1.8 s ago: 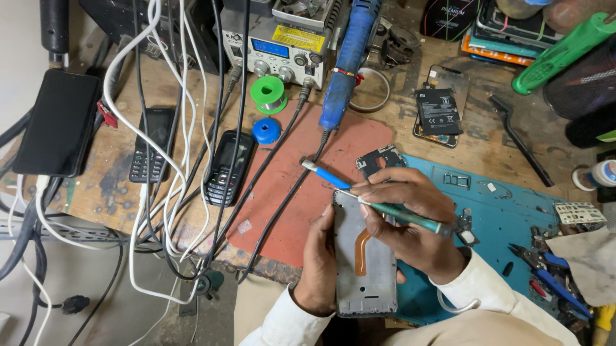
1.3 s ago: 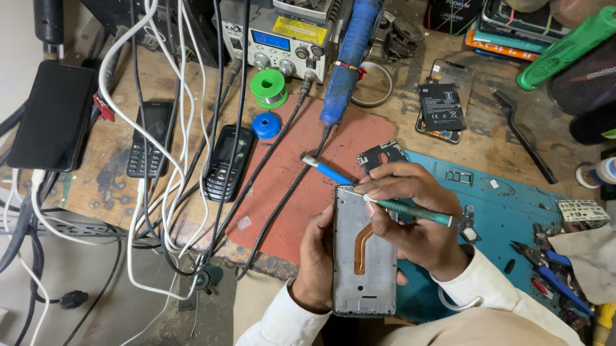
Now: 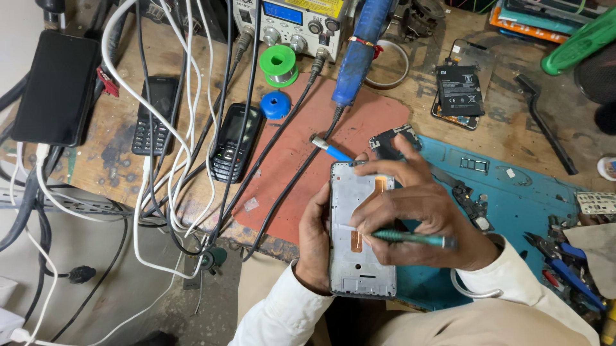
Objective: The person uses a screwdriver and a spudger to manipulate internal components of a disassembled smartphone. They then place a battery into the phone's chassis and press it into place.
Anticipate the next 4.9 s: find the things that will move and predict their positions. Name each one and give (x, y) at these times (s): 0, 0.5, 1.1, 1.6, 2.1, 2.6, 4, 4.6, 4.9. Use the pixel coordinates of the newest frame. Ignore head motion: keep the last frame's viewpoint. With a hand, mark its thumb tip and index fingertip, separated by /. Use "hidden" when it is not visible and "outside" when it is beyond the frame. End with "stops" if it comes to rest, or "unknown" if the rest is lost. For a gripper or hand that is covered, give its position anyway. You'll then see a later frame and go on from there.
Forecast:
green precision screwdriver: (402, 236) (436, 196) (402, 205) (412, 195) (407, 207) (402, 214) (400, 243) (399, 191) (404, 217)
left hand: (326, 186)/(363, 174) (324, 186)/(381, 178) (324, 188)/(375, 172) (325, 186)/(379, 172) (325, 192)/(370, 170) (326, 185)/(373, 166) (320, 180)/(361, 163) (328, 179)/(387, 187) (319, 187)/(364, 163)
right hand: (366, 247)/(368, 237) (398, 195)/(397, 173) (386, 213)/(388, 197) (389, 213)/(389, 187) (385, 223)/(388, 203) (381, 229)/(383, 215) (390, 265)/(386, 248) (384, 204)/(388, 179) (385, 235)/(386, 219)

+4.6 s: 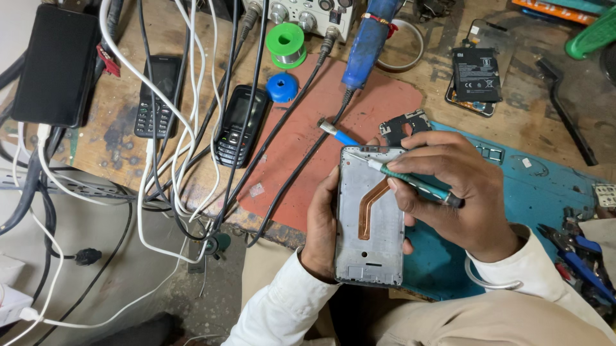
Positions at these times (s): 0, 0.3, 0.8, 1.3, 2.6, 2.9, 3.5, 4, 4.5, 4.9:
grey smartphone chassis with copper strip: (371, 215) (368, 214) (373, 217) (374, 217) (361, 212) (357, 210) (355, 211) (364, 215) (368, 223) (371, 224)
green precision screwdriver: (409, 180) (413, 206) (426, 183) (420, 180) (445, 175) outside (445, 109) (453, 161) (441, 192) (430, 194)
left hand: (335, 166)/(396, 175) (325, 173)/(373, 150) (333, 171)/(396, 168) (333, 170)/(384, 150) (314, 173)/(374, 159) (304, 167)/(371, 154) (301, 167)/(372, 160) (321, 177)/(382, 161) (317, 178)/(378, 158) (313, 176)/(372, 152)
right hand: (393, 192)/(398, 166) (394, 224)/(396, 207) (399, 194)/(411, 168) (397, 188)/(406, 167) (421, 171)/(429, 151) outside (448, 123)/(455, 152) (412, 162)/(415, 148) (398, 184)/(413, 170) (392, 188)/(407, 174)

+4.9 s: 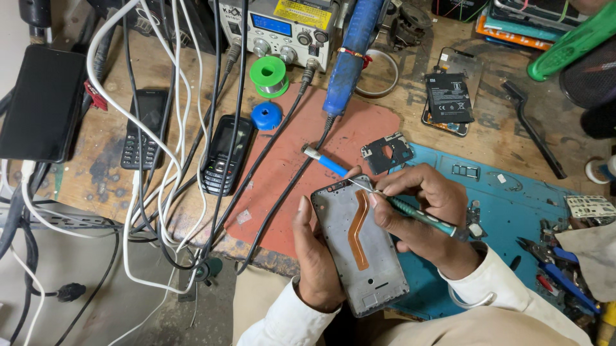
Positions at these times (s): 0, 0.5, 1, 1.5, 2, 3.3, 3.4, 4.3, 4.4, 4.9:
green precision screwdriver: (414, 212) (425, 218) (414, 218) (411, 217) (417, 222) (432, 201) (431, 199) (422, 196) (424, 195) (428, 194)
left hand: (299, 199)/(356, 173) (299, 212)/(345, 183) (297, 228)/(327, 198) (298, 223)/(340, 195) (299, 223)/(349, 191) (292, 219)/(344, 185) (296, 215)/(350, 184) (294, 215)/(350, 185) (295, 216)/(350, 183) (291, 218)/(336, 182)
right hand: (378, 208)/(391, 194) (378, 197)/(398, 191) (365, 211)/(376, 191) (365, 211)/(372, 193) (368, 216)/(377, 199) (380, 214)/(377, 193) (378, 210)/(376, 191) (373, 218)/(376, 200) (374, 214)/(376, 198) (377, 213)/(379, 198)

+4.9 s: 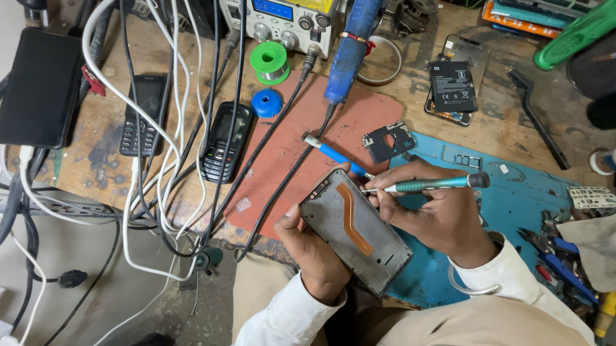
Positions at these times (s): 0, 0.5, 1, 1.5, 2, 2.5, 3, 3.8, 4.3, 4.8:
grey smartphone chassis with copper strip: (355, 232) (336, 219) (318, 191) (302, 187) (310, 266) (317, 270) stops
green precision screwdriver: (429, 184) (420, 193) (406, 194) (410, 196) (399, 187) (391, 186) (392, 184) (398, 184) (406, 192) (399, 190)
left hand: (291, 207)/(336, 172) (268, 196)/(328, 164) (267, 147)/(320, 133) (235, 170)/(290, 127) (318, 339)/(248, 270) (357, 323)/(244, 275) (358, 291)/(264, 271) (357, 290)/(256, 280) (356, 292)/(255, 287) (355, 291)/(252, 287)
right hand: (377, 203)/(379, 188) (377, 217)/(378, 201) (366, 212)/(367, 198) (374, 216)/(371, 203) (361, 207)/(360, 192) (355, 211)/(354, 195) (365, 215)/(366, 203) (366, 213)/(370, 198) (377, 222)/(374, 211) (372, 220)/(372, 205)

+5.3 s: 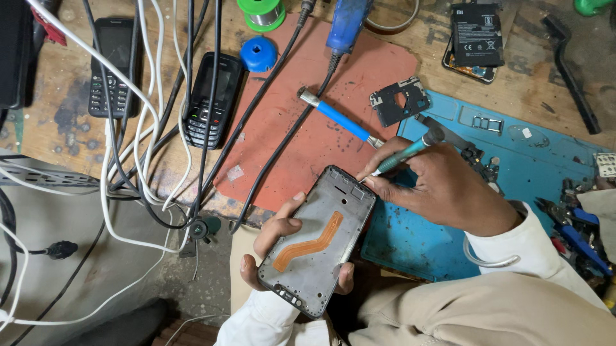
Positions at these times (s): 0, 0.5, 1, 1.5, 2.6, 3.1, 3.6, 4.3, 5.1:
grey smartphone chassis with copper strip: (318, 241) (316, 241) (316, 242) (328, 210) (330, 207) (306, 201) (333, 169) (359, 181) (353, 181)
green precision screwdriver: (402, 156) (408, 152) (408, 153) (425, 162) (380, 185) (414, 187) (417, 153) (414, 162) (378, 154)
left hand: (355, 262)/(270, 228) (353, 263)/(291, 213) (351, 264)/(295, 211) (367, 242)/(284, 230) (361, 235)/(298, 231) (311, 216)/(241, 189) (326, 205)/(263, 146) (327, 208)/(294, 175) (387, 270)/(356, 205)
right hand: (371, 190)/(372, 176) (375, 187)/(378, 178) (380, 192)/(384, 182) (371, 170)/(373, 154) (361, 201)/(362, 178) (368, 206)/(387, 178) (376, 163)/(392, 150) (381, 176)/(395, 159) (367, 165)/(369, 146)

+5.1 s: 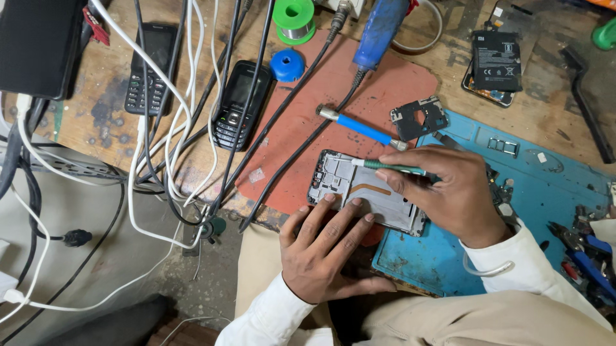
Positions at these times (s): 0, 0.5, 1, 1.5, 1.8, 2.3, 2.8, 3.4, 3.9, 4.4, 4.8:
grey smartphone chassis with copper strip: (367, 192) (367, 193) (366, 193) (358, 192) (352, 193) (346, 194) (348, 196) (357, 195) stops
green precision screwdriver: (393, 167) (391, 174) (389, 176) (378, 176) (367, 179) (365, 177) (363, 175) (369, 181) (371, 180) (376, 172) (375, 176)
left hand: (394, 283)/(368, 216) (393, 279)/(369, 212) (392, 282)/(367, 215) (383, 281)/(355, 214) (372, 281)/(343, 215) (364, 283)/(335, 216) (278, 236)/(257, 205) (324, 245)/(304, 205) (330, 241)/(310, 201) stops
right hand: (381, 178)/(385, 159) (378, 183)/(382, 163) (372, 184)/(375, 164) (364, 186)/(369, 167) (354, 186)/(360, 169) (347, 189)/(352, 171) (345, 183)/(353, 168) (355, 191)/(361, 174) (356, 191)/(362, 174) (360, 186)/(366, 167) (359, 188)/(365, 168)

